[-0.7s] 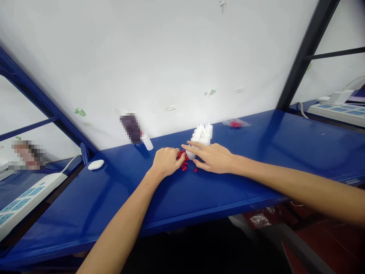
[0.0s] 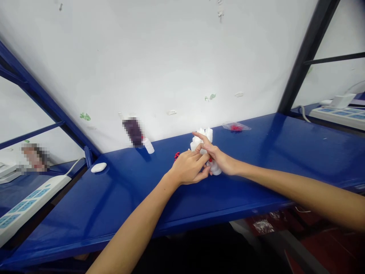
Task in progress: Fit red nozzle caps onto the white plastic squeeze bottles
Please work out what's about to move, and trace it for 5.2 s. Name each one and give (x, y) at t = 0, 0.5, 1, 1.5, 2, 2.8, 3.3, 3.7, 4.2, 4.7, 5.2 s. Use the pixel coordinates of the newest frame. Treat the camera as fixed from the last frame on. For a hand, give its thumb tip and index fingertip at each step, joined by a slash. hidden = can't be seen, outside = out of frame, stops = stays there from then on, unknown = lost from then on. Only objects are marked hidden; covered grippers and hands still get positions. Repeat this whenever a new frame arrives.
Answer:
left hand: (209, 166)/(207, 163) (191, 154)/(194, 155) (187, 152)/(185, 154) (184, 155)/(177, 163) (184, 154)/(184, 154) (207, 166)/(203, 164) (195, 159)/(193, 159) (182, 151)/(180, 153) (183, 156)/(175, 161) (149, 144)/(149, 137) (178, 145)/(184, 139)
right hand: (202, 145)/(193, 134) (196, 159)/(190, 141) (192, 162)/(200, 160) (195, 162)/(187, 147) (195, 160)/(186, 144) (201, 151)/(188, 145) (196, 161)/(193, 159) (196, 159)/(211, 163) (195, 162)/(185, 147) (197, 160)/(191, 152) (196, 161)/(197, 143)

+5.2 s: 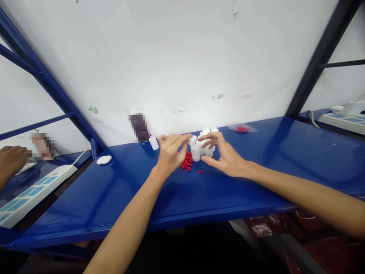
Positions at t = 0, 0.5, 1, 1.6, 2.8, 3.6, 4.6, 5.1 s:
white squeeze bottle with red cap: (153, 142) (153, 142) (153, 142) (153, 142) (162, 152) (163, 146) (207, 153) (202, 153)
left hand: (184, 141)/(190, 136) (200, 156)/(202, 151) (179, 142)/(178, 145) (187, 158)/(178, 164) (155, 145)/(164, 141) (169, 144)/(170, 143) (197, 151)/(203, 143) (197, 151)/(193, 150)
right hand: (202, 158)/(204, 141) (205, 159)/(202, 149) (203, 155)/(218, 160) (203, 146)/(198, 144) (201, 168)/(205, 174) (196, 165)/(202, 166) (202, 145)/(193, 142) (194, 151)/(201, 158)

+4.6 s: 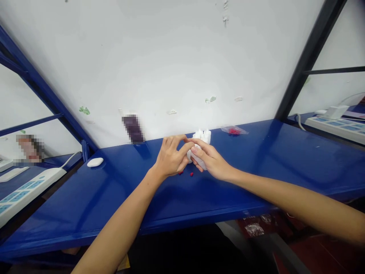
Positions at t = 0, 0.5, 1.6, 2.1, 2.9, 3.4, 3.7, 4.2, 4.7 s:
white squeeze bottle with red cap: (197, 156) (193, 155) (195, 161) (199, 156) (209, 145) (209, 153) stops
left hand: (188, 154)/(194, 146) (189, 153)/(185, 152) (186, 163)/(185, 164) (191, 157)/(186, 159) (171, 149)/(176, 145) (179, 158)/(180, 158) (182, 160)/(181, 161) (180, 156)/(180, 158) (176, 155)/(177, 156)
right hand: (192, 148)/(184, 145) (185, 154)/(192, 160) (187, 160)/(193, 169) (185, 158)/(196, 165) (199, 148)/(196, 140) (197, 158)/(196, 151) (198, 159)/(197, 154) (198, 159)/(197, 153) (201, 158)/(198, 151)

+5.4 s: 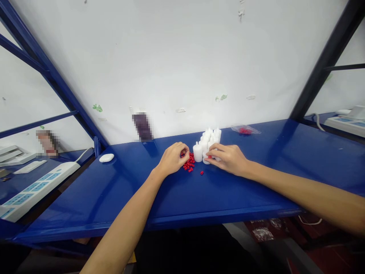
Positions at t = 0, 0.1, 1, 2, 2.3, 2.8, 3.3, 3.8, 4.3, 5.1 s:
white squeeze bottle with red cap: (217, 158) (217, 158) (212, 162) (219, 162) (220, 164) (218, 166) (226, 155) (225, 159) (226, 159) (220, 162)
white plastic squeeze bottle: (206, 157) (206, 157) hidden (202, 159) (208, 164) (210, 164) (208, 159) (208, 157) (208, 157) (202, 157)
left hand: (187, 153)/(188, 155) (187, 153)/(187, 155) (200, 165)/(197, 163) (196, 161)/(194, 160) (202, 166)/(200, 163) (207, 167)/(201, 164) (180, 146)/(181, 147) (193, 160)/(183, 166) (193, 157)/(186, 162) (212, 168)/(212, 157)
right hand: (208, 158)/(208, 157) (207, 159)/(208, 157) (210, 168)/(203, 164) (208, 163)/(209, 157) (204, 174)/(209, 162) (202, 174)/(206, 165) (210, 161)/(210, 155) (215, 157)/(205, 148) (218, 160)/(208, 150) (211, 164)/(214, 156)

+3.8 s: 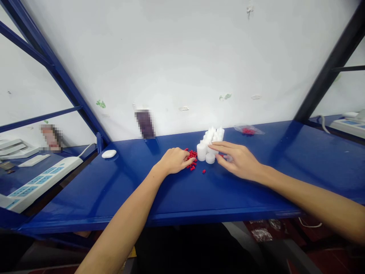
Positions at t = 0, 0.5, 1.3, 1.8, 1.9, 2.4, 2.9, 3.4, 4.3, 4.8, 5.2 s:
white squeeze bottle with red cap: (228, 158) (229, 158) (223, 161) (213, 160) (212, 164) (213, 163) (211, 164) (219, 159) (229, 154) (216, 161) (216, 161)
white plastic squeeze bottle: (210, 156) (210, 156) (205, 156) (202, 156) (203, 158) (205, 158) (204, 159) (211, 153) stops
left hand: (195, 159)/(185, 164) (196, 155)/(188, 160) (215, 166)/(214, 155) (195, 157)/(192, 154) (197, 159)/(194, 157) (200, 162)/(195, 161) (200, 162)/(195, 160) (188, 150)/(186, 152) (188, 151)/(187, 153) (206, 162)/(204, 159) (207, 164)/(204, 165)
right hand: (218, 156)/(208, 146) (221, 159)/(211, 148) (214, 162)/(217, 154) (199, 168)/(198, 155) (198, 175)/(196, 158) (199, 167)/(199, 160) (198, 169)/(201, 162) (205, 160)/(216, 163) (218, 153)/(209, 142) (210, 166)/(217, 158) (211, 165)/(215, 161)

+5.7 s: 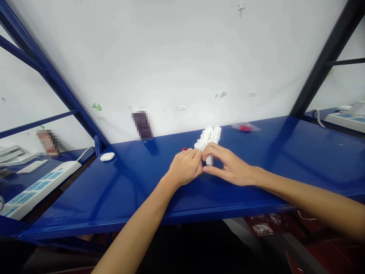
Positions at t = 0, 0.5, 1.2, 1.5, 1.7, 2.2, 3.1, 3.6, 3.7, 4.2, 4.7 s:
white squeeze bottle with red cap: (209, 160) (220, 164) hidden hidden hidden hidden hidden hidden hidden hidden hidden
white plastic squeeze bottle: (208, 153) (208, 153) (208, 153) (208, 153) (208, 153) (208, 153) (208, 153) (208, 153) (208, 152) (207, 165) (212, 181)
left hand: (201, 161)/(199, 162) (190, 154)/(189, 156) (186, 154)/(181, 157) (181, 147)/(179, 157) (180, 147)/(179, 152) (205, 168)/(199, 152) (198, 162)/(196, 155) (188, 152)/(190, 151) (188, 151)/(190, 150) (193, 161)/(196, 159) (195, 157)/(196, 157)
right hand: (204, 170)/(204, 165) (204, 161)/(219, 168) (211, 149)/(205, 144) (225, 128)/(225, 133) (222, 126)/(222, 130) (227, 131)/(226, 133) (225, 134)/(226, 133) (210, 145)/(205, 139) (209, 145)/(206, 140) (205, 160)/(203, 157) (211, 183)/(207, 178)

